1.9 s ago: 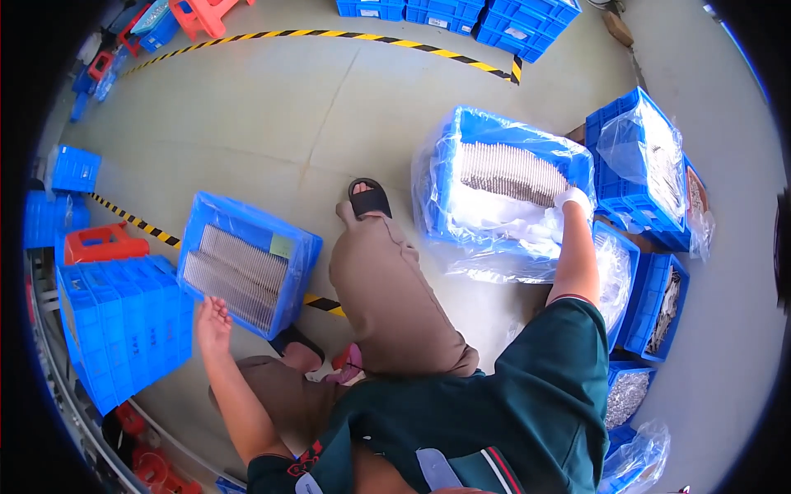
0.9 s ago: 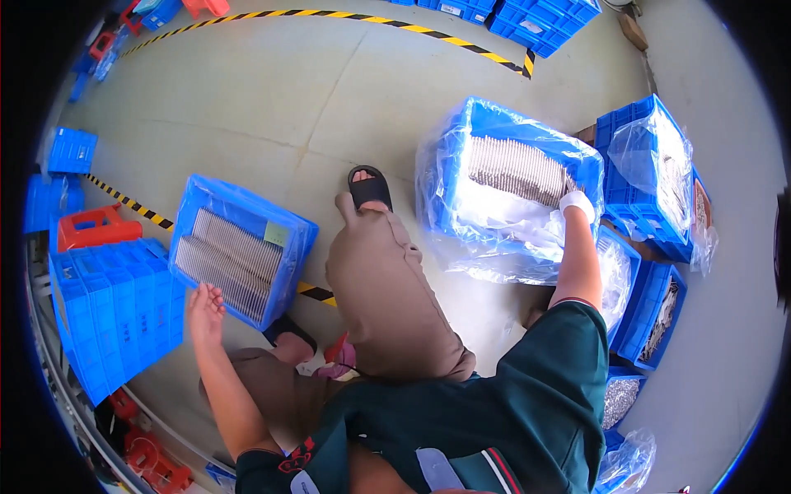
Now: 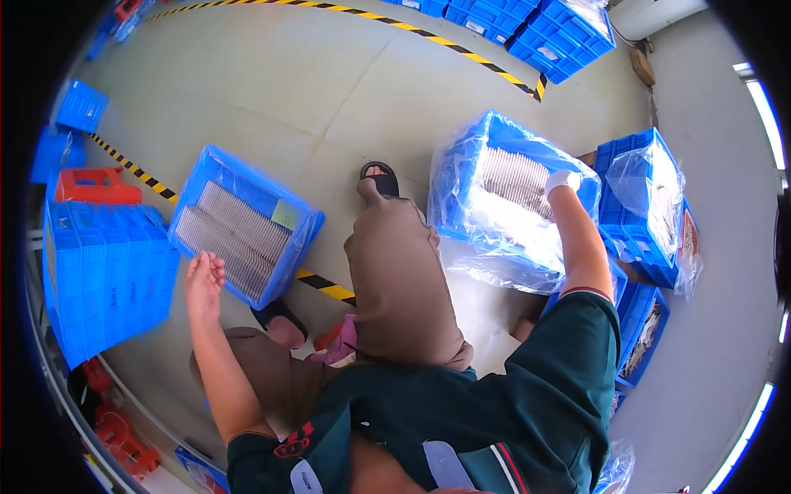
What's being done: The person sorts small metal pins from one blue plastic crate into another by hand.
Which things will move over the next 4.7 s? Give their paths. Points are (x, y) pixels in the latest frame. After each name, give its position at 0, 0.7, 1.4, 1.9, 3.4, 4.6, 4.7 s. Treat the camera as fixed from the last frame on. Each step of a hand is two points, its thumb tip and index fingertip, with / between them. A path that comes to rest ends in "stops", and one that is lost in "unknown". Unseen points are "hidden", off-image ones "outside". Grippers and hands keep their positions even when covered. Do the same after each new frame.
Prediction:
bunch of metal pins: hidden (383, 125) (204, 238) (208, 243) (209, 273) (212, 293) (212, 293)
left hand: (204, 253)/(211, 255) (204, 241)/(213, 243) (180, 265)/(188, 261) (185, 271)/(191, 264) (194, 279)/(199, 272) stops
right hand: (552, 183)/(554, 182) (385, 134)/(383, 145) (212, 245)/(219, 244) (215, 249)/(223, 245) (212, 277)/(225, 282) (215, 297)/(232, 303) (215, 296)/(232, 303)

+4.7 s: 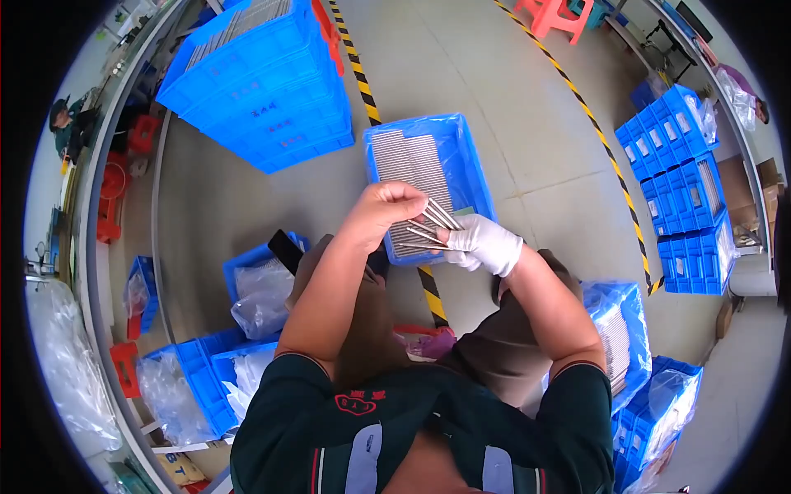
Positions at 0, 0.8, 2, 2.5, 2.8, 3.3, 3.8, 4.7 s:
bunch of metal pins: (433, 226) (434, 229) (436, 216) (457, 167) (450, 206) (433, 233) (444, 208) (450, 197)
left hand: (421, 201)/(425, 201) (428, 211)/(431, 211) (412, 175)/(419, 178) (431, 177)/(446, 174) (441, 191)/(455, 189) (442, 184)/(434, 181) (417, 170)/(422, 178) (417, 177)/(424, 186)
right hand: (439, 232)/(437, 249) (441, 234)/(446, 247) (444, 220)/(442, 233) (437, 181)/(435, 175) (451, 164)/(448, 168) (436, 234)/(434, 243) (443, 222)/(435, 225) (454, 204)/(445, 206)

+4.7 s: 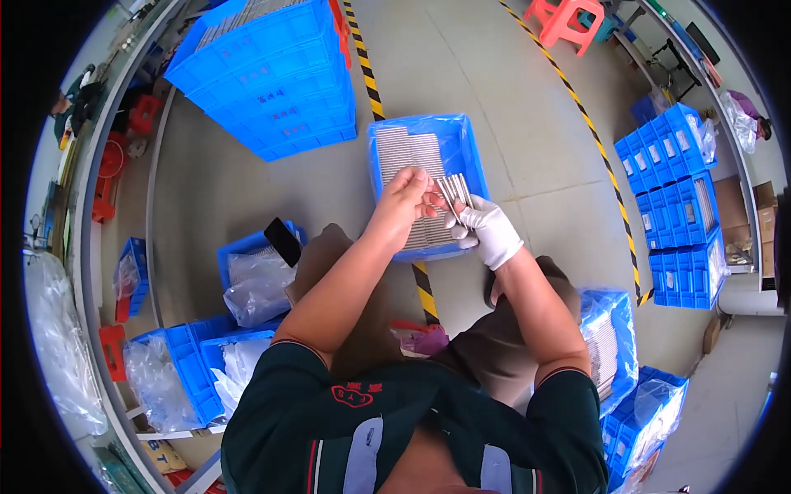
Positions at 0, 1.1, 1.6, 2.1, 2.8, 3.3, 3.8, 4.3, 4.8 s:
bunch of metal pins: (454, 195) (455, 193) (456, 194) (454, 199) (448, 208) (444, 213) (443, 215) (440, 221) (434, 228)
left hand: (422, 172)/(429, 182) (423, 184)/(431, 188) (421, 184)/(425, 186) (427, 188)/(433, 190) (434, 197)/(436, 199) (425, 187)/(428, 189) (431, 199)/(433, 201) stops
right hand: (457, 201)/(448, 204) (456, 205)/(458, 202) (461, 205)/(466, 203) (459, 208)/(458, 211) (452, 213)/(451, 216) (448, 217)/(445, 223) (447, 217)/(447, 229) (442, 221)/(444, 235) (437, 227)/(439, 241)

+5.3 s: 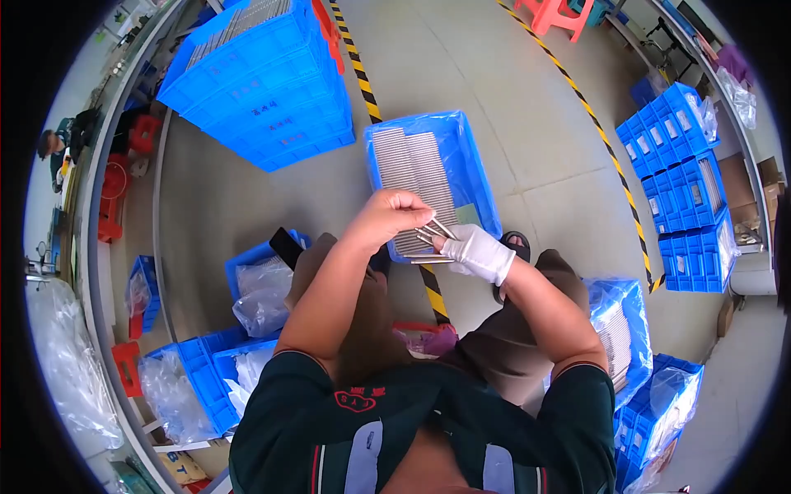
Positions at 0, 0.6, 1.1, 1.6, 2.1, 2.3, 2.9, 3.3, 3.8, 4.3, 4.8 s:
bunch of metal pins: (434, 240) (435, 230) (437, 235) (437, 235) (435, 236) (440, 228) (463, 221) (463, 199) (433, 184) stops
small metal ring gauge: hidden hidden hidden hidden hidden hidden (380, 172) (380, 179) (376, 185) (370, 190) (363, 192)
left hand: (430, 214)/(431, 213) (428, 201)/(437, 206) (432, 208)/(440, 210) (434, 210)/(438, 212) (412, 186)/(417, 190) (407, 184)/(415, 191) (378, 170)/(391, 178) (374, 172)/(388, 182) (367, 181)/(382, 189) (361, 181)/(377, 193) (354, 187)/(369, 194)
right hand: (434, 241)/(440, 255) (438, 235)/(435, 246) (438, 240)/(435, 249) (437, 235)/(442, 248) (436, 236)/(444, 250) (442, 232)/(448, 246) (462, 238)/(465, 232) (467, 208)/(471, 202) (444, 185)/(440, 185) (437, 176)/(432, 177) (441, 177)/(438, 177)

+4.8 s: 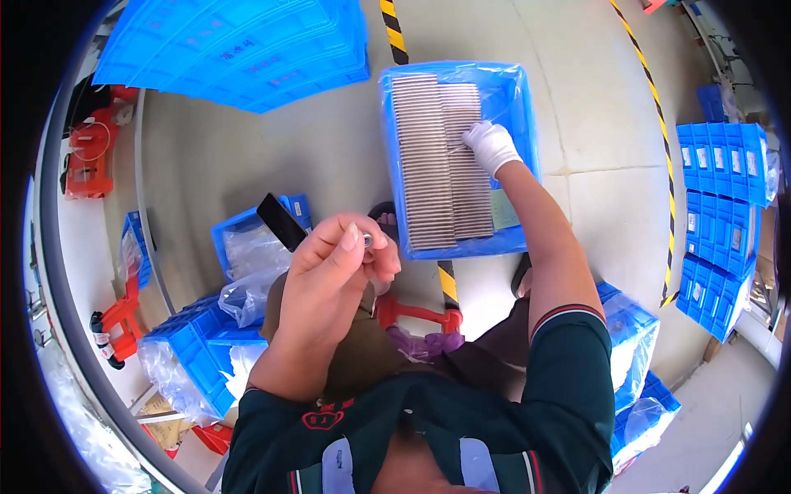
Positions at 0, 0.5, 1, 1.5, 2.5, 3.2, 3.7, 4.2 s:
left hand: (352, 232)/(378, 242) (352, 235)/(378, 247) (367, 236)/(392, 247) (391, 205)/(413, 215) (441, 157)/(441, 165) (457, 175)/(457, 183) (461, 185)/(461, 192) (467, 191)/(469, 196)
right hand: (476, 141)/(472, 139) (471, 137)/(465, 136) (482, 126)/(472, 132) (506, 130)/(504, 148) (612, 325)/(610, 326) (618, 311)/(616, 312) (617, 315)/(615, 316) (612, 307)/(611, 309)

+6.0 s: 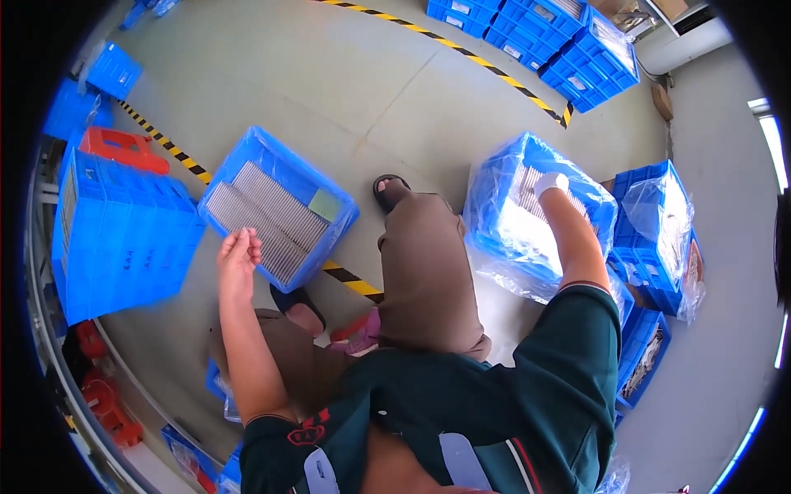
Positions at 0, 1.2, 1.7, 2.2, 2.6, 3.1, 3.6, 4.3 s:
bunch of metal pins: hidden (244, 223) (245, 224) (237, 224) (230, 234) (230, 234) (229, 236) (233, 241)
left hand: (243, 231)/(250, 232) (216, 241)/(227, 237) (212, 248)/(220, 242) (205, 251)/(213, 244) (206, 258)/(214, 254) stops
right hand: (541, 188)/(544, 188) (248, 227)/(254, 234) (246, 228)/(251, 233) (240, 232)/(246, 235) (234, 239)/(238, 237) (239, 240)/(238, 231) (237, 242)/(236, 233) (238, 247)/(238, 239)

